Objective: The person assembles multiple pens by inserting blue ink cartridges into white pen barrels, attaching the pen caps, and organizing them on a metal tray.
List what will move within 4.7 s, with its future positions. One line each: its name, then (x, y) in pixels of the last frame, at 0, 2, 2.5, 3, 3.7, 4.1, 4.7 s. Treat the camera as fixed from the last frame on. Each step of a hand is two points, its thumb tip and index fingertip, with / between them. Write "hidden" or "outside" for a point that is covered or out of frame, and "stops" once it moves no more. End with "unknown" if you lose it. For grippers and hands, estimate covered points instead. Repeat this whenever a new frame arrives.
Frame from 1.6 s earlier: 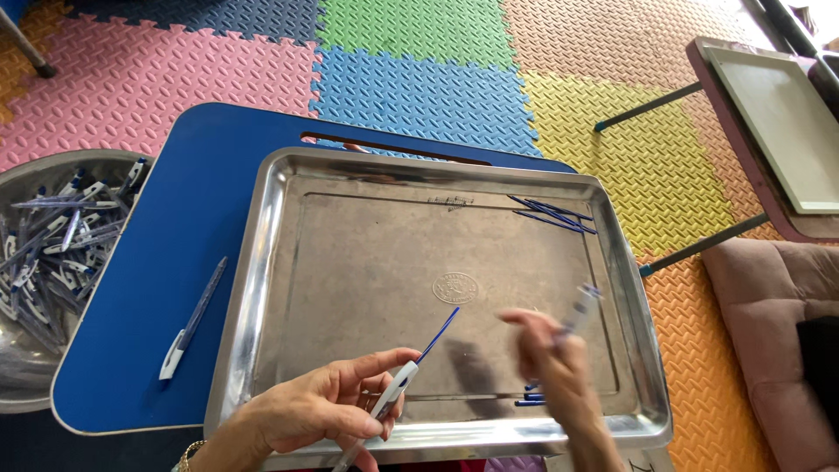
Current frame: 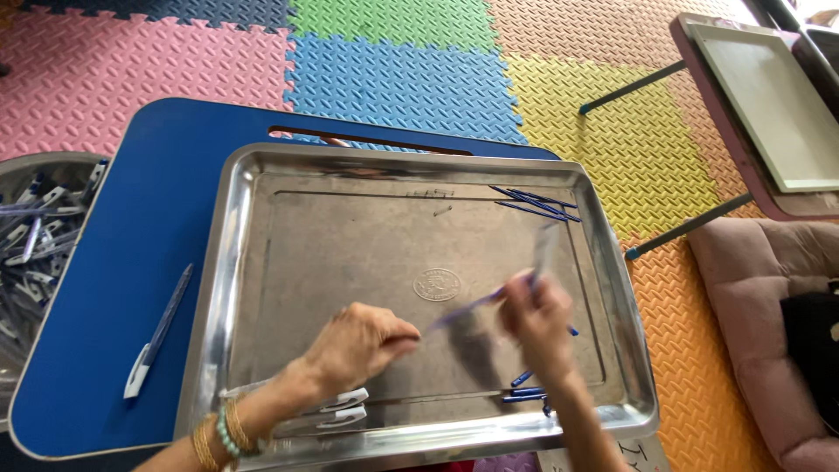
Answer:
blue and white retractable pen: (539, 262) hidden hidden hidden (441, 389) (543, 320) (503, 346)
clear pen with white clip: (159, 330) (161, 307) (142, 292) (346, 345) (371, 355) (386, 361) (384, 362)
thin blue ink refill: (465, 309) (536, 222) stops
left hand: (414, 344)/(420, 337) (181, 322)/(164, 288) (158, 306)/(155, 287) (351, 345)/(369, 309) (356, 438)/(399, 388) (389, 365)/(418, 340) (392, 361)/(415, 325)

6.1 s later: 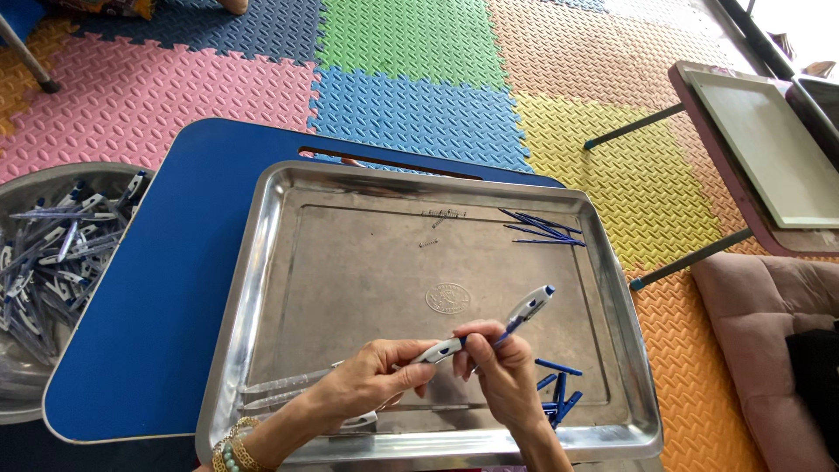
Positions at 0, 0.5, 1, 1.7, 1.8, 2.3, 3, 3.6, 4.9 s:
blue and white retractable pen: (516, 321) (511, 330) (531, 327) (528, 335) (530, 338) (584, 345) (586, 346) (505, 316) (542, 366)
clear pen with white clip: (413, 366) (413, 368) (418, 370) (425, 373) (429, 374) (416, 343) (440, 356) (431, 304) (326, 368)
blue pen plunger: hidden hidden (470, 353) (478, 372) (483, 372) (544, 386) (544, 377) hidden hidden
thin blue ink refill: hidden hidden hidden hidden hidden hidden hidden (486, 331) (544, 252)
left hand: (433, 370)/(458, 353) (434, 375)/(454, 356) (432, 377)/(444, 350) (460, 386)/(457, 378) (461, 383)/(453, 386) (431, 350)/(448, 336) (461, 351)/(479, 342) (447, 315)/(443, 333) (350, 454)/(358, 365)
right hand: (474, 340)/(457, 337) (473, 343)/(459, 344) (501, 337)/(485, 356) (501, 354)/(495, 379) (505, 356)/(499, 379) (570, 365)/(569, 391) (573, 361)/(569, 357) (491, 320)/(470, 321) (550, 377)/(536, 356)

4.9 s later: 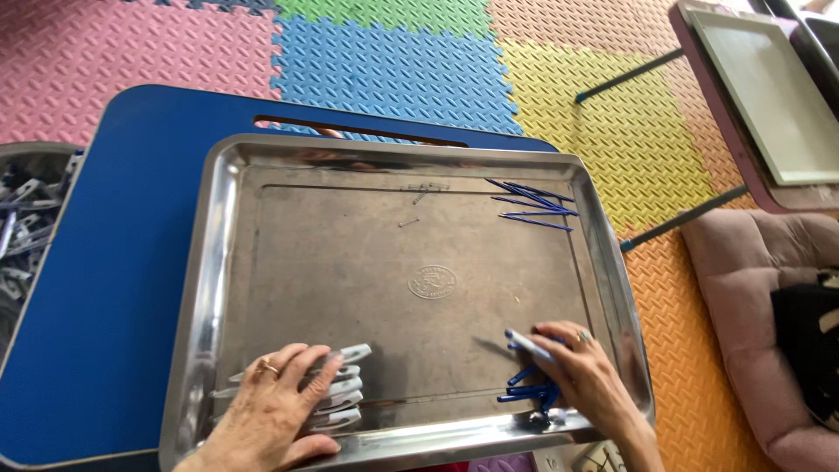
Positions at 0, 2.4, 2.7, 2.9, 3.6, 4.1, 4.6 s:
blue and white retractable pen: (534, 349) hidden hidden (613, 305) (605, 331) (588, 335) (580, 338)
clear pen with white clip: (304, 366) hidden (297, 391) stops
bunch of blue and white pens: hidden outside outside outside (128, 308) (121, 326) (117, 351)
left hand: (336, 449)/(338, 360) outside outside outside (178, 303)/(128, 259) (163, 297)/(132, 263) (158, 283)/(152, 266)

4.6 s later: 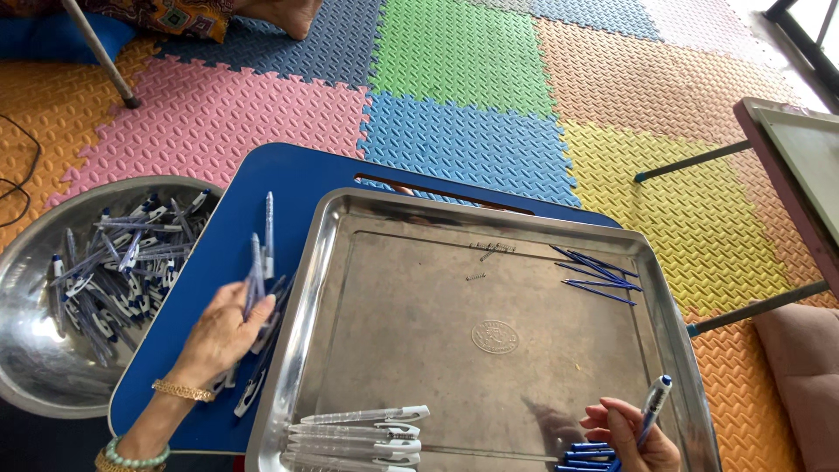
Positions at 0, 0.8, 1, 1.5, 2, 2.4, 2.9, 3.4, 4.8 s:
blue and white retractable pen: (652, 412) (469, 337) (551, 321) (639, 369) (561, 390) (562, 407) (487, 450) (549, 426) (670, 360)
clear pen with white clip: (257, 278) (374, 333) (427, 340) (436, 373) (439, 381) (447, 367) (435, 376) (437, 410) (377, 403)
left hand: (271, 299)/(263, 284) (361, 308)/(421, 285) (423, 400)/(442, 357) (441, 377)/(470, 349) (448, 371)/(476, 354) (449, 377)/(464, 345) (435, 364)/(460, 361) (449, 395)/(475, 396) (397, 401)/(414, 414)
right hand: (614, 413)/(600, 404) (439, 370)/(427, 336) (496, 356)/(482, 347) (622, 358)/(554, 365) (481, 370)/(489, 366) (474, 376)/(484, 377) (451, 413)/(461, 413) (496, 382)/(480, 374) (626, 336)/(607, 374)

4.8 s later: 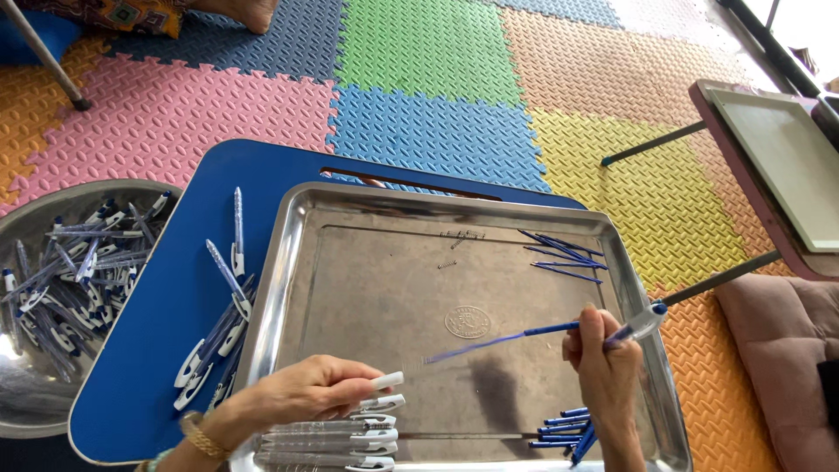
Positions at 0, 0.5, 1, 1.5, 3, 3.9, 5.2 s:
blue and white retractable pen: (629, 329) (608, 319) (607, 283) (593, 349) (571, 257) (433, 248) (532, 327)
clear pen with white clip: (351, 391) (397, 354) (404, 301) (340, 281) (351, 317) (326, 406) (326, 406)
blue pen plunger: (553, 329) (535, 320) (562, 304) (571, 408) (571, 408) hidden hidden
thin blue ink refill: (475, 346) (458, 385) (458, 385) (458, 385) (555, 269) (564, 265) (564, 265)
clear pen with white clip: (228, 278) (228, 278) (228, 278) (228, 278) (228, 278) (228, 278) (229, 301)
left hand: (371, 388)/(389, 400) (429, 377)/(425, 351) (411, 304)/(416, 296) (346, 290)/(354, 271) (358, 324)/(365, 310) (320, 382)/(333, 350) (261, 328)/(277, 290)
right hand: (589, 309)/(573, 347) (570, 308)/(557, 344) (587, 294)/(578, 308) (586, 368)/(586, 363) (574, 285)/(576, 272) (449, 263)/(442, 258) (458, 335)/(461, 328)

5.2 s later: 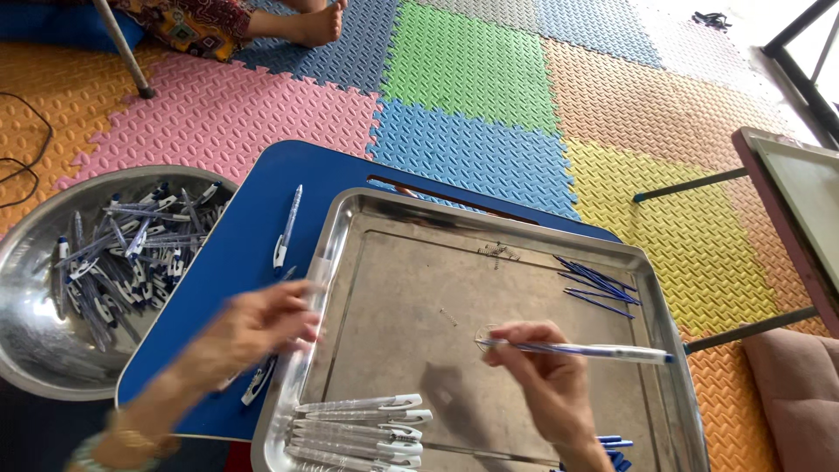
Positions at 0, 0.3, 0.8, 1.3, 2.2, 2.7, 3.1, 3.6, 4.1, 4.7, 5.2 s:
blue and white retractable pen: (577, 350) (536, 349) (527, 355) (462, 428) (675, 319) (636, 404) (552, 336) (651, 298) (653, 310) (585, 424) (501, 332)
clear pen with white clip: (282, 291) (404, 348) (418, 362) (415, 369) (420, 385) (424, 384) (457, 383) (404, 307) (387, 303) (382, 373) (381, 376)
blue pen plunger: hidden hidden hidden hidden (595, 327) (592, 429) (594, 395) (594, 395) (594, 395) hidden hidden
thin blue ink refill: hidden hidden hidden hidden (500, 346) (487, 357) (507, 366) (571, 310) (597, 296) stops
left hand: (309, 320)/(324, 286) (406, 350)/(428, 325) (423, 362)/(447, 327) (426, 362)/(446, 336) (427, 390)/(454, 364) (433, 390)/(456, 365) (457, 389)/(490, 375) (410, 313)/(421, 316) (386, 310)/(397, 301) (387, 393)/(387, 385) (481, 338)/(477, 331)
right hand: (500, 350)/(504, 343) (458, 344)/(467, 334) (451, 347)/(459, 343) (433, 379)/(434, 365) (628, 319)/(606, 328) (626, 421)/(618, 415) (529, 358)/(515, 361) (623, 308)/(610, 313) (634, 318)/(635, 331) (592, 441)/(589, 429) (487, 353)/(478, 336)

